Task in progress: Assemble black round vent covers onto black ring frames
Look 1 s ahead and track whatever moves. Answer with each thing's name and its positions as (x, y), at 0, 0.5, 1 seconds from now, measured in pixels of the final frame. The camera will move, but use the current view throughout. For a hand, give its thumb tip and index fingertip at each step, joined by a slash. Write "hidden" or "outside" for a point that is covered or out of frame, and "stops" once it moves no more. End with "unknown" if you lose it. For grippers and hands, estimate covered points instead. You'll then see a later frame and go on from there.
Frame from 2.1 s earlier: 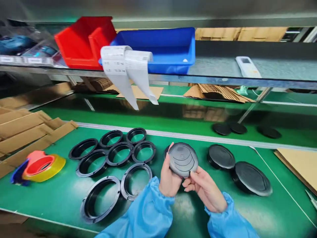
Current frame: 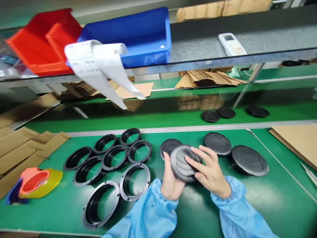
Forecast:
black round vent cover: (185, 163) (174, 179) (122, 196)
left hand: (167, 152)/(185, 148) (161, 168)/(170, 155) (39, 200)/(53, 186)
right hand: (197, 174)/(187, 158) (171, 198)/(170, 158) (125, 212)/(114, 174)

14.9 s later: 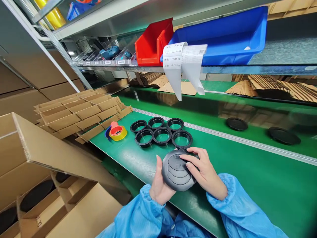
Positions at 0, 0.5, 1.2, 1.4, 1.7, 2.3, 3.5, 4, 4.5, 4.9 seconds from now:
black round vent cover: (180, 170) (183, 170) (178, 165) (174, 167) (177, 175) (189, 155) (223, 170) stops
black round vent cover: (237, 124) (237, 124) (237, 124) (237, 124) (237, 124) (237, 124) (224, 119) (211, 121) (182, 167) (184, 173)
left hand: (160, 155)/(176, 152) (166, 157)/(179, 151) (161, 153)/(179, 155) (160, 155)/(175, 156) (166, 161)/(180, 163) (166, 159)/(171, 156) (192, 175)/(196, 168) (187, 154)/(188, 149) (168, 150)/(180, 148) (168, 155)/(182, 153)
right hand: (190, 163)/(182, 157) (191, 166)/(181, 163) (192, 170)/(181, 158) (181, 193)/(175, 168) (180, 203)/(178, 167) (183, 167)/(189, 143) (223, 123)/(224, 124) (213, 123)/(211, 124) (201, 160)/(196, 157) (196, 202)/(180, 189)

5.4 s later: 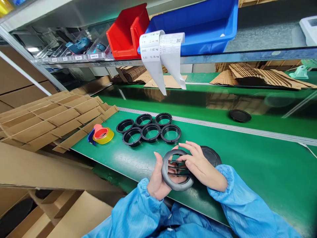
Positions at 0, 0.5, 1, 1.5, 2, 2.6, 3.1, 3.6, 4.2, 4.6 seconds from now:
black round vent cover: (178, 170) (176, 163) (173, 163) (170, 161) (165, 131) (171, 135) (201, 136) stops
black round vent cover: (240, 116) (240, 116) (240, 116) (240, 116) (240, 116) (240, 116) (240, 116) (230, 98) (164, 154) (175, 168)
left hand: (157, 151)/(177, 148) (159, 147)/(178, 146) (158, 148)/(174, 145) (157, 147)/(170, 144) (149, 142)/(157, 141) (155, 145)/(157, 146) (170, 144)/(170, 138) (183, 143)/(182, 140) (152, 144)/(166, 139) (155, 153)/(173, 146)
right hand: (185, 163)/(177, 163) (191, 156)/(180, 155) (188, 159)/(178, 155) (173, 186)/(169, 156) (165, 149)/(166, 123) (168, 134)/(171, 118) (201, 111)/(204, 107) (226, 103)/(224, 106) (187, 150)/(182, 144) (183, 160)/(174, 160)

